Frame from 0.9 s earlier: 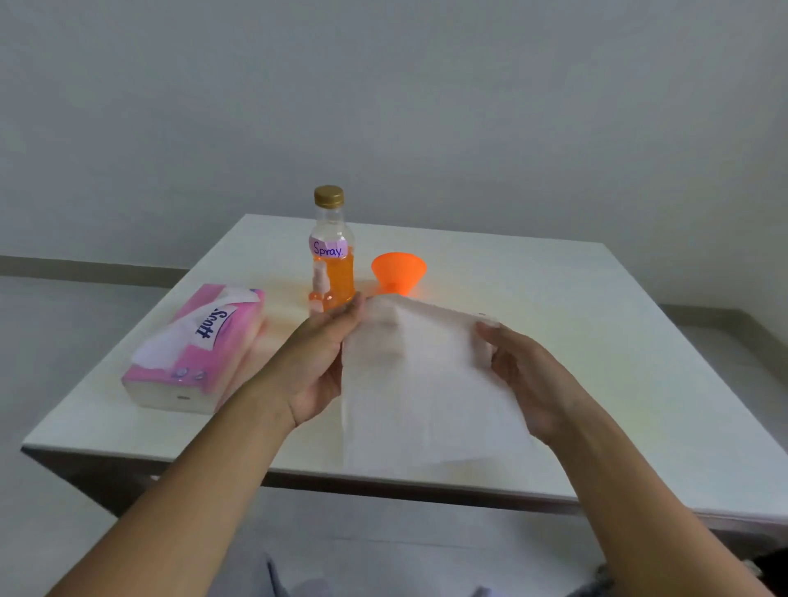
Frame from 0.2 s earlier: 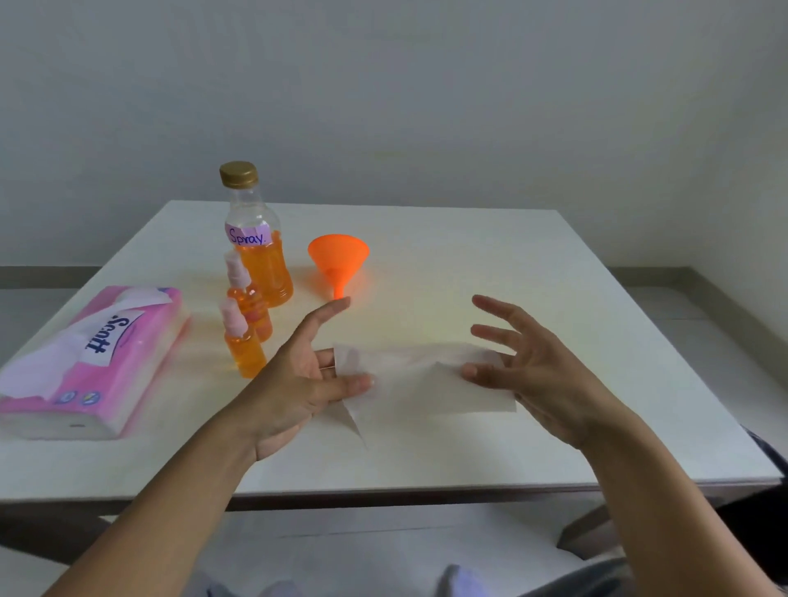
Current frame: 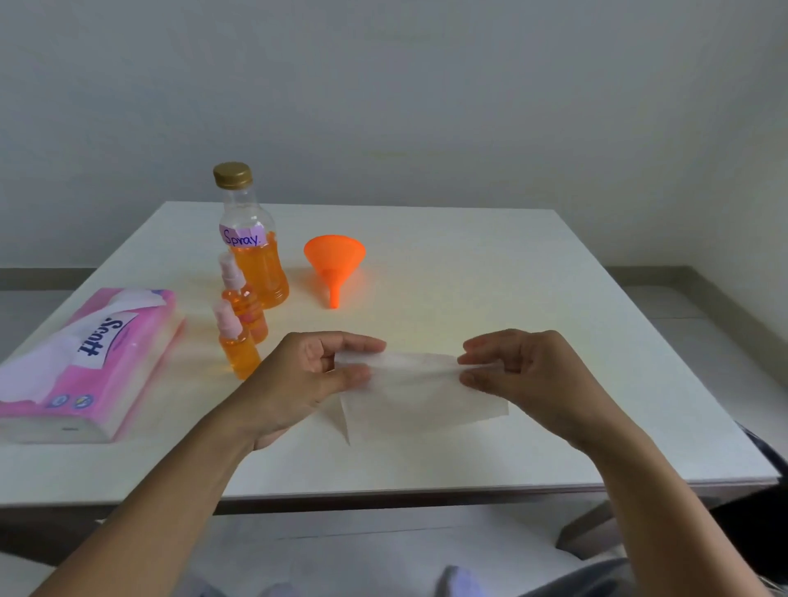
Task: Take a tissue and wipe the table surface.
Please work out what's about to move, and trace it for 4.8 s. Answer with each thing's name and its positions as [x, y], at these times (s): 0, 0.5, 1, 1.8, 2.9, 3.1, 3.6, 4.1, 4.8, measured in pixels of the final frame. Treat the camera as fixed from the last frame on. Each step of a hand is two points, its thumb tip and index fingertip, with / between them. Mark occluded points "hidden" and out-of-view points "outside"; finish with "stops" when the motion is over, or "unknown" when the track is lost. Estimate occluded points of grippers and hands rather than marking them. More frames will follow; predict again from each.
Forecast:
white tissue: [421, 391] [457, 388] [429, 388] [504, 302] [560, 305] [422, 306] [588, 313] [457, 336] [407, 290]
left hand: [373, 378]/[383, 342] [388, 350]/[394, 360] [349, 357]/[360, 343] [341, 366]/[341, 341] [344, 367]/[341, 341] [339, 368]/[340, 345] stops
right hand: [463, 374]/[463, 361] [507, 355]/[496, 346] [444, 402]/[420, 362] [520, 307]/[525, 286] [569, 329]/[567, 296] [432, 346]/[418, 308] [587, 345]/[579, 324] [488, 382]/[463, 330] [416, 323]/[400, 294]

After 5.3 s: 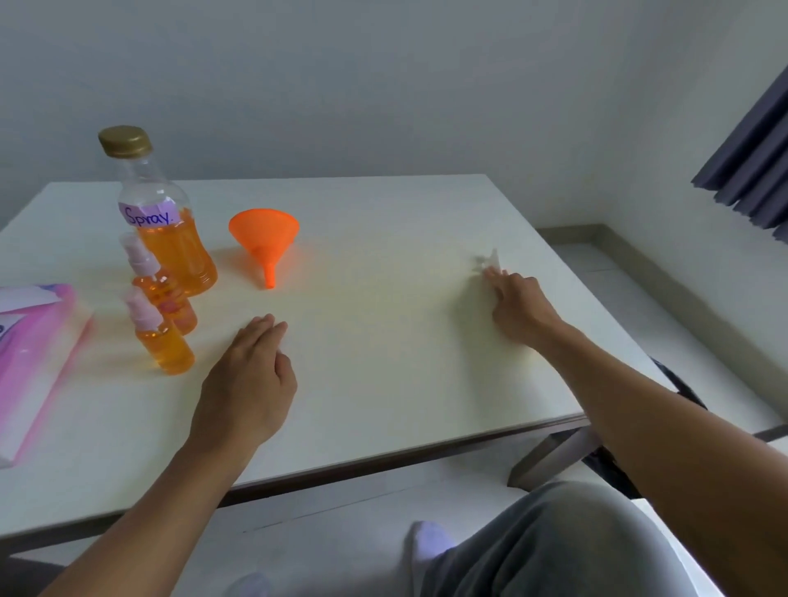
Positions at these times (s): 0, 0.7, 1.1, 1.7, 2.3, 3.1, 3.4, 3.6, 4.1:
white tissue: [492, 267] [433, 276] [424, 299] [404, 293] [340, 292] [307, 287] [483, 281] [421, 312] [638, 280]
right hand: [515, 298]/[489, 270] [450, 301]/[424, 277] [463, 302]/[427, 271] [417, 306]/[411, 304] [374, 328]/[341, 299] [349, 321]/[310, 291] [507, 305]/[476, 279] [446, 343]/[415, 316] [668, 306]/[665, 288]

